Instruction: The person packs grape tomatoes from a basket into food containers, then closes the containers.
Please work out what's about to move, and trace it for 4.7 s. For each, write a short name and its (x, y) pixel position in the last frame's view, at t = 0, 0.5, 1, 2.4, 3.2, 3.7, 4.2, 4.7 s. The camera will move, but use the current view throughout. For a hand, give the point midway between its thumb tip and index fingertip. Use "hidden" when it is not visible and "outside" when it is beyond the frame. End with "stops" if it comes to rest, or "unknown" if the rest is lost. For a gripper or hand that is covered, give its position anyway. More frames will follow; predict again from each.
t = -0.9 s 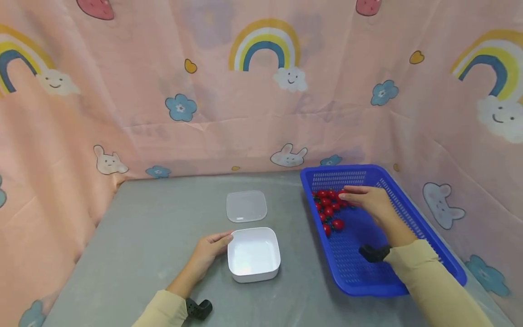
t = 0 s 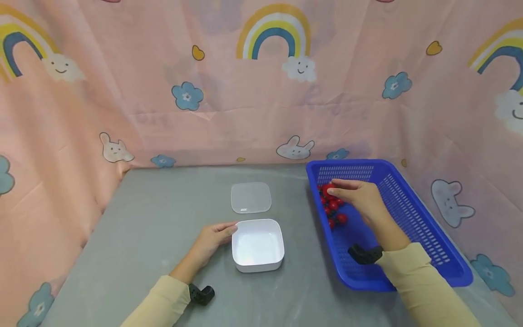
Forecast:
red grape tomato: (328, 191) (318, 196) (294, 208) (247, 232) (243, 237) stops
right hand: (336, 183) (326, 190) (303, 199) (255, 227) (249, 232) stops

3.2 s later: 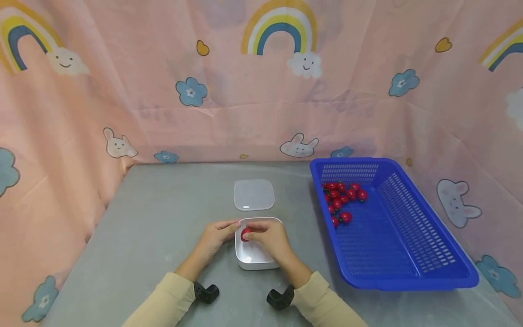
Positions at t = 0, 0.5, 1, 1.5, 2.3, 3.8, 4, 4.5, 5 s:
right hand: (252, 230) (253, 229) (254, 231) (254, 232) (257, 224) (355, 170) (361, 169) (368, 172) (371, 177)

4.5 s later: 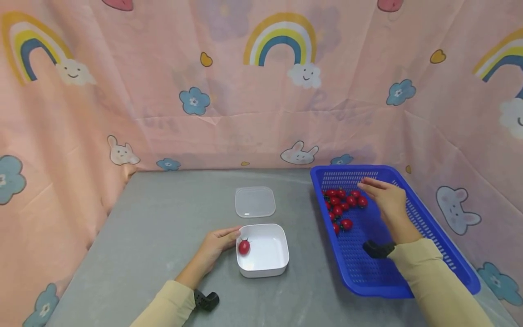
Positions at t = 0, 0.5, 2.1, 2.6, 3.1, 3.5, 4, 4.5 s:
red grape tomato: (362, 203) (362, 203) (361, 202) (359, 190) (355, 175) (336, 175) (311, 186) (298, 196)
right hand: (368, 179) (371, 183) (371, 196) unknown

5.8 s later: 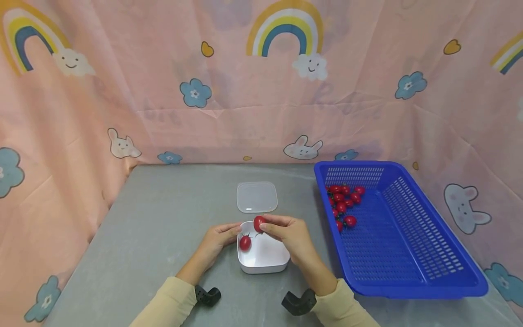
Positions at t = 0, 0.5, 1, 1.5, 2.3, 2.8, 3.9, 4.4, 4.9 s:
red grape tomato: (260, 223) (254, 232) (252, 234) (254, 236) (254, 237) (256, 240) stops
right hand: (269, 220) (262, 228) (260, 231) (261, 233) (263, 230) (262, 228) (332, 172) (365, 161) (369, 170)

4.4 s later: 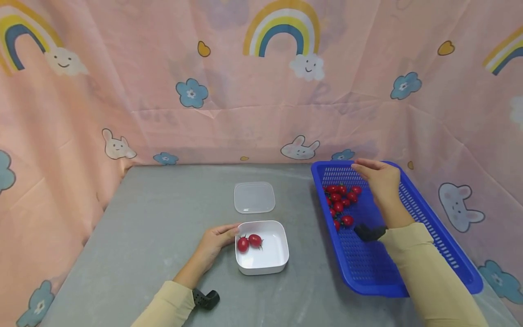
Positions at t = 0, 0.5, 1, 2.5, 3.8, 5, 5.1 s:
red grape tomato: (356, 190) (356, 190) (356, 190) (357, 173) (293, 179) (261, 220) (258, 223)
right hand: (362, 161) (365, 170) (369, 180) (365, 169) (303, 175) (270, 216) (267, 219)

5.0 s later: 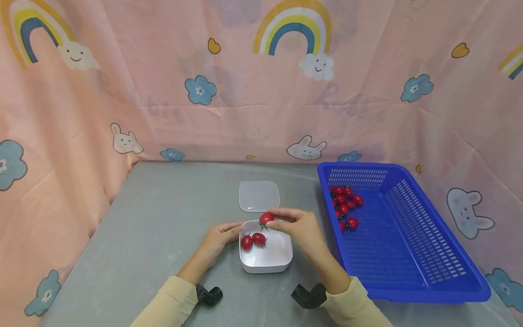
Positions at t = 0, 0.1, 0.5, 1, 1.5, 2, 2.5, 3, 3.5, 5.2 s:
red grape tomato: (266, 219) (264, 223) (259, 229) (256, 230) (254, 234) (254, 234) (258, 237) stops
right hand: (276, 215) (272, 219) (266, 226) (263, 228) (262, 232) (263, 231) (275, 217) (302, 190) (335, 175) unknown

